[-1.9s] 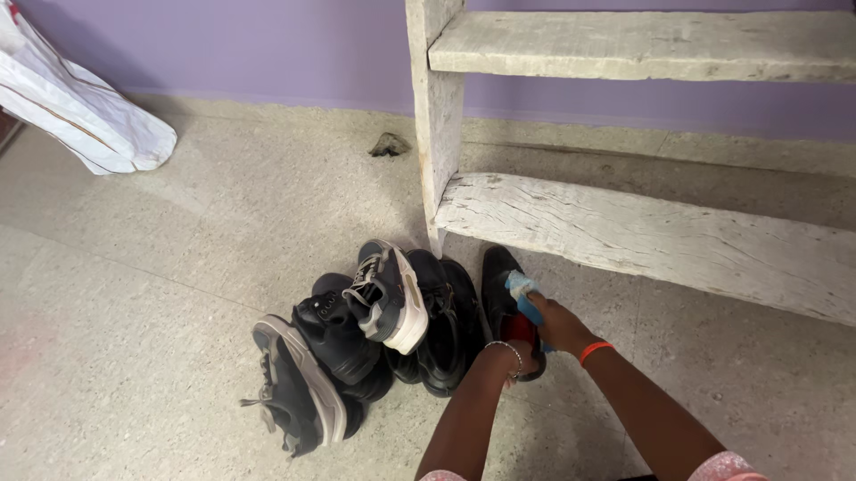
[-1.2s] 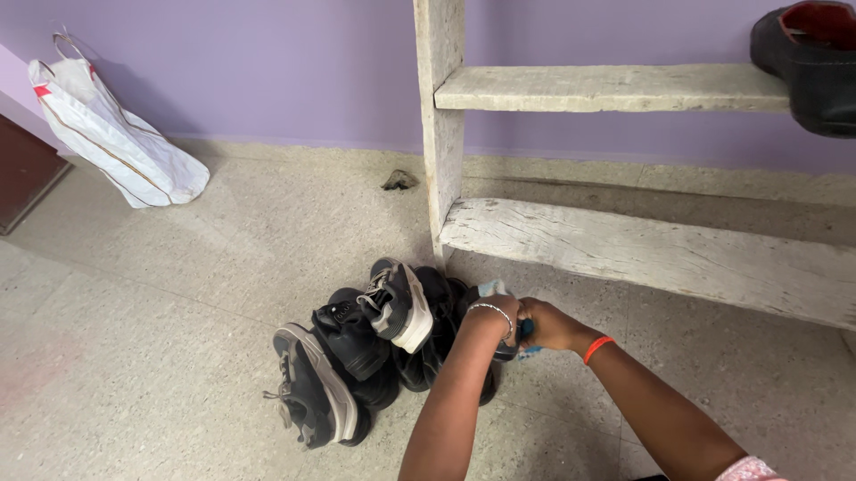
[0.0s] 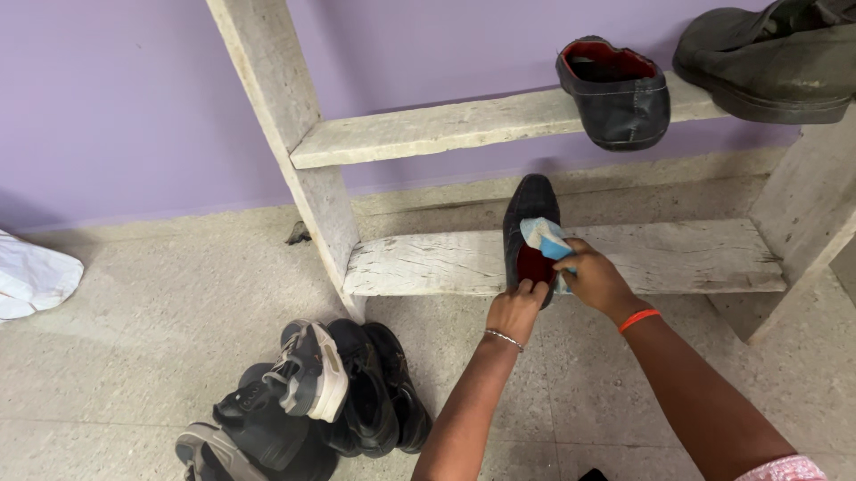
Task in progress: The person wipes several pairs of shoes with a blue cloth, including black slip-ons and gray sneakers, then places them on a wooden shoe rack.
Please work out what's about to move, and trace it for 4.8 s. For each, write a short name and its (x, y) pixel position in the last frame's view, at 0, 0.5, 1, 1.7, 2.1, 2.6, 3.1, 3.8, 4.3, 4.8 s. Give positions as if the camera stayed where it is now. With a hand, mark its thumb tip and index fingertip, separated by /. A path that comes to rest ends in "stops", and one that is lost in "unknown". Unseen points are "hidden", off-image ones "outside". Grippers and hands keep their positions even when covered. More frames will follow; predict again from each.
blue and white cloth: (547, 242) (564, 277) (579, 244) (530, 249) (558, 210) (563, 220) (582, 230) (588, 222) (613, 206) (623, 205)
black slip-on shoe with red lining: (532, 240) (529, 242) (531, 239) (551, 238) (550, 242) (552, 242) (538, 237) (545, 247) (552, 249) (558, 249)
left hand: (529, 300)/(536, 293) (539, 296)/(529, 290) (544, 305)/(538, 293) (560, 319)/(559, 315) (541, 317)/(542, 315) (520, 312)/(528, 306) (514, 294)/(514, 293) (532, 311)/(533, 312) stops
right hand: (564, 276)/(555, 267) (555, 286)/(562, 264) (579, 253)/(582, 226) (568, 262)/(541, 254) (582, 248)/(565, 220) (596, 260)/(572, 234) (595, 268)/(591, 239) (615, 263)/(599, 229) (627, 253)/(623, 211) (627, 255)/(635, 215)

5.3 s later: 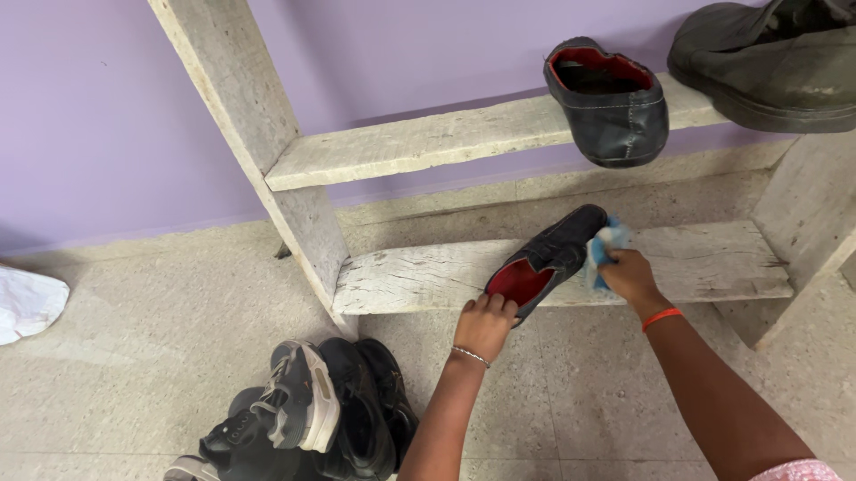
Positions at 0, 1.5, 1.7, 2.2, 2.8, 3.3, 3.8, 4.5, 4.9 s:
blue and white cloth: (607, 251) (526, 288) (530, 279) (519, 297) (468, 298) (481, 288) (479, 268) (534, 242) (522, 244)
black slip-on shoe with red lining: (546, 262) (511, 255) (509, 256) (510, 256) (510, 256) (510, 258) (511, 267) (509, 259) (518, 263)
left hand: (514, 319)/(506, 312) (515, 320)/(497, 292) (514, 324)/(477, 273) (462, 298)/(457, 271) (468, 299)/(462, 275) (479, 295)/(472, 272) (480, 273)/(464, 253) (524, 322)/(528, 308) (518, 332)/(524, 322)
right hand: (605, 269)/(605, 266) (541, 306)/(527, 293) (550, 287)/(537, 266) (530, 296)/(516, 283) (507, 302)/(499, 295) (512, 321)/(516, 314) (499, 300)/(501, 287) (549, 250)/(570, 239) (524, 271)/(520, 239)

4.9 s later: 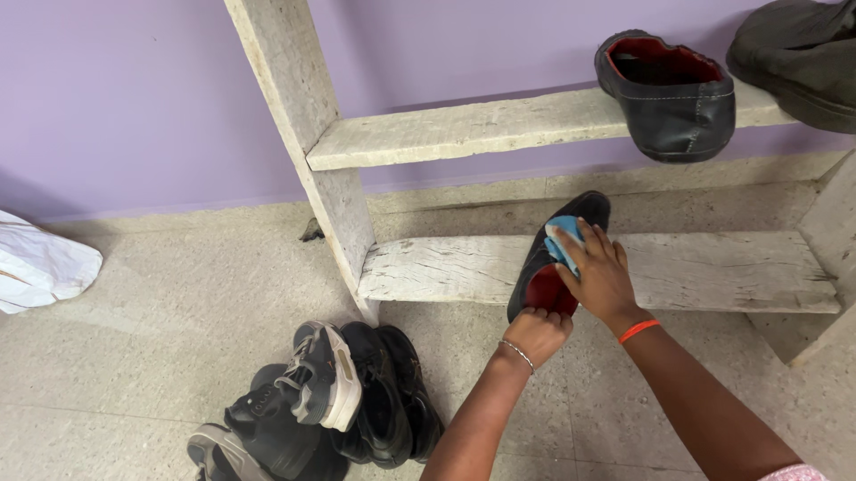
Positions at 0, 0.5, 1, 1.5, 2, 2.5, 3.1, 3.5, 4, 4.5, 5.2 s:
blue and white cloth: (563, 240) (556, 236) (584, 237) (580, 240) (560, 237) (567, 231) (561, 227) (575, 239) (587, 239) (578, 239) (576, 229)
left hand: (551, 330)/(557, 320) (554, 335)/(557, 327) (549, 335)/(553, 328) (551, 335)/(555, 327) (548, 331)/(550, 326) (548, 331)/(554, 323) (542, 325)/(543, 320) (546, 328)/(546, 326) (545, 326)/(550, 324) (546, 326)/(547, 325) (534, 318)/(541, 312)
right hand: (563, 268)/(561, 235) (566, 258)/(563, 240) (609, 252)/(605, 225) (584, 268)/(590, 247) (582, 273)/(554, 255) (591, 267)/(573, 239) (584, 263)/(578, 234) (588, 261)/(597, 241) (612, 269)/(601, 247) (597, 262)/(594, 245) (594, 265)/(594, 239)

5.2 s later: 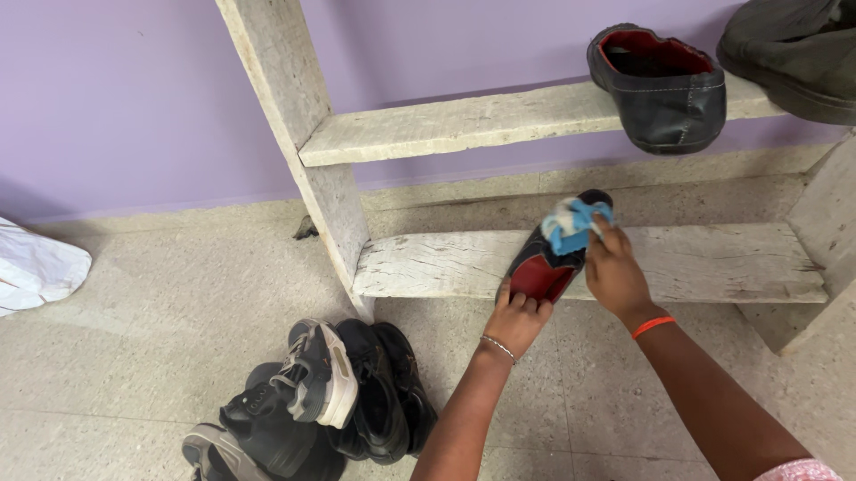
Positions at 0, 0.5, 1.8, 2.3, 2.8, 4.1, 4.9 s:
blue and white cloth: (574, 224) (595, 218) (601, 220) (597, 230) (630, 225) (576, 231) (621, 236)
black slip-on shoe with red lining: (554, 253) (558, 256) (563, 259) (566, 260) (565, 260) (571, 265) (568, 259)
left hand: (533, 315)/(539, 308) (544, 321)/(546, 321) (542, 324)/(550, 322) (547, 325)/(551, 325) (544, 325)/(550, 323) (549, 332)/(549, 336) (542, 327)/(548, 319)
right hand: (592, 260)/(591, 235) (595, 253)/(608, 228) (602, 258)/(611, 234) (585, 259)/(596, 231) (609, 250)/(621, 233) (588, 256)/(572, 241) (619, 253)/(622, 237)

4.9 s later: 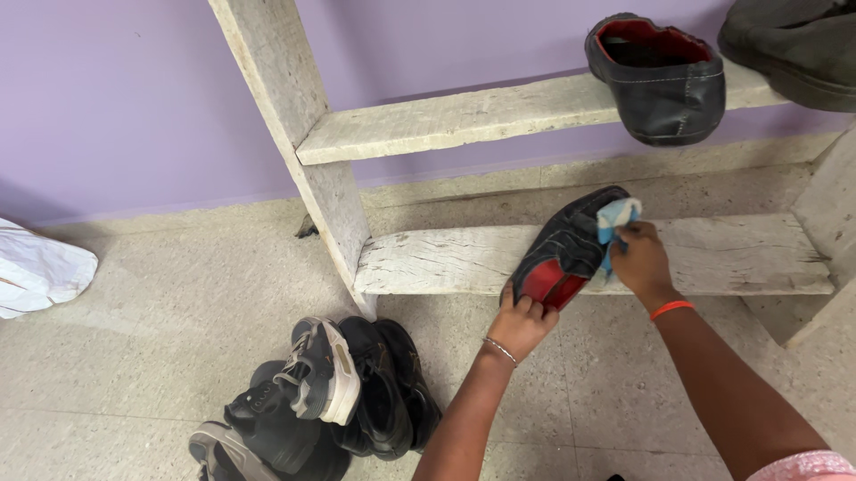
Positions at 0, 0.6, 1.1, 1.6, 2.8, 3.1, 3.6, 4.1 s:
blue and white cloth: (617, 227) (579, 258) (476, 260) (491, 114) (673, 120) (659, 136) (722, 117) (662, 146)
black slip-on shoe with red lining: (563, 251) (530, 256) (428, 270) (436, 161) (523, 77) (524, 75) (526, 74) (535, 73)
black slip-on shoe with red lining: (657, 79) (657, 79) (657, 79) (657, 79) (627, 70) (629, 61) (635, 75) (621, 67)
left hand: (538, 319)/(544, 312) (476, 309)/(501, 302) (380, 378)/(397, 355) (429, 279)/(425, 243) (551, 127)/(547, 76) (559, 122)/(556, 70) (564, 122)/(561, 73) (569, 120)/(568, 72)
right hand: (615, 245)/(617, 229) (574, 257)/(576, 251) (483, 292)/(479, 270) (496, 151)/(492, 124) (647, 93)/(633, 61) (617, 126)/(623, 102) (680, 82)/(676, 41) (630, 108)/(638, 91)

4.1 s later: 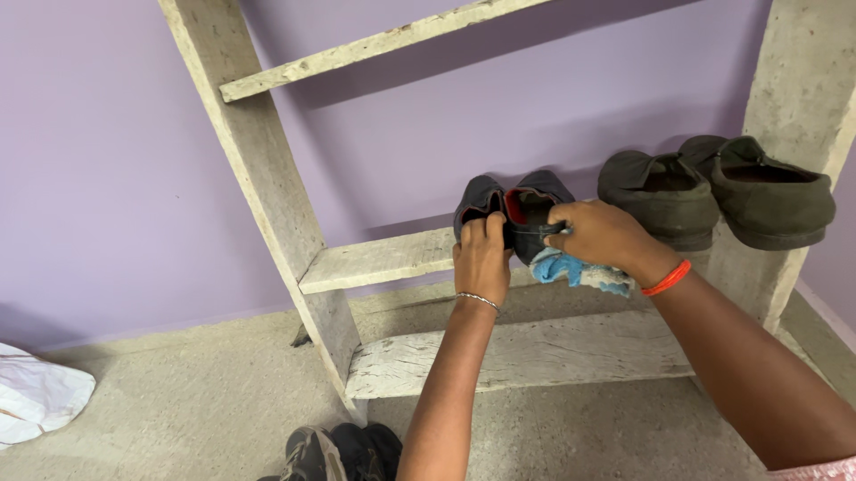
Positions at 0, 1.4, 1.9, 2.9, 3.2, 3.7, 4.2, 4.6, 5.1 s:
blue and white cloth: (575, 271) (771, 256) (779, 253) (584, 294) (575, 297) (611, 287) (616, 288) (603, 289) (583, 287)
black slip-on shoe with red lining: (480, 216) (484, 228) (484, 228) (494, 220) (487, 219) (527, 214) (531, 210) (521, 213) (518, 210)
black slip-on shoe with red lining: (539, 215) (542, 228) (542, 228) (552, 217) (545, 218) (587, 208) (591, 208) (581, 212) (578, 208)
olive green shoe: (658, 199) (669, 199) (683, 193) (687, 184) stops
olive green shoe: (762, 190) (761, 185) (776, 183) (808, 188) stops
left hand: (508, 250)/(502, 219) (701, 246)/(678, 195) (715, 240)/(695, 189) (520, 256)/(491, 208) (495, 253)/(479, 226) (542, 244)/(523, 220) (546, 242)/(530, 217) (536, 243)/(522, 222) (535, 252)/(507, 202)
right hand: (547, 245)/(554, 231) (767, 223)/(779, 197) (785, 216)/(796, 198) (560, 271)/(561, 209) (550, 270)/(562, 222) (590, 256)/(602, 218) (599, 258)/(610, 215) (585, 261)/(596, 215) (572, 258)/(595, 196)

